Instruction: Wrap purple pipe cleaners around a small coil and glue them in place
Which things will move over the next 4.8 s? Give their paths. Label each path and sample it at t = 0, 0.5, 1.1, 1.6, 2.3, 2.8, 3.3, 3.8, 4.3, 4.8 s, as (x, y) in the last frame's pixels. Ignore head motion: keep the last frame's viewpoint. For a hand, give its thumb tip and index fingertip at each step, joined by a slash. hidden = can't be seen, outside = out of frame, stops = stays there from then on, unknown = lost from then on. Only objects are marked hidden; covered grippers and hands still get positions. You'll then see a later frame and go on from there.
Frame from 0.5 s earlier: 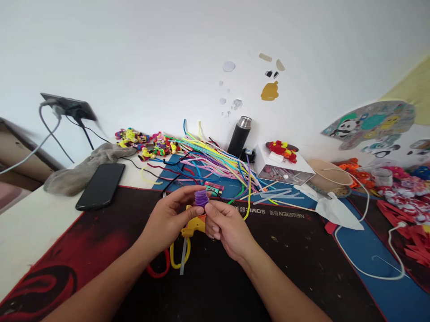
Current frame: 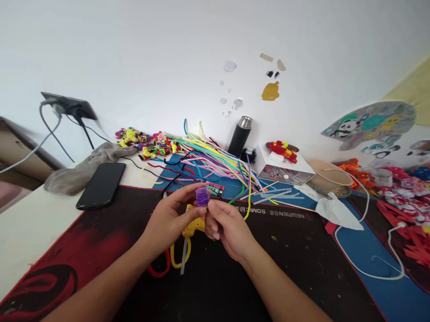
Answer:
left hand: (208, 208)/(207, 185) (209, 210)/(209, 187) (209, 211)/(211, 190) (209, 210)/(211, 187) (210, 211)/(211, 187) (209, 211)/(211, 190) (210, 211)/(213, 189) (212, 215)/(212, 186) (207, 211)/(206, 189) (201, 200)/(207, 186)
right hand: (209, 200)/(211, 221) (211, 199)/(210, 217) (212, 198)/(211, 215) (214, 195)/(213, 215) (214, 196)/(210, 216) (215, 196)/(211, 215) (216, 196)/(211, 213) (215, 195)/(212, 214) (216, 195)/(209, 217) (211, 199)/(211, 216)

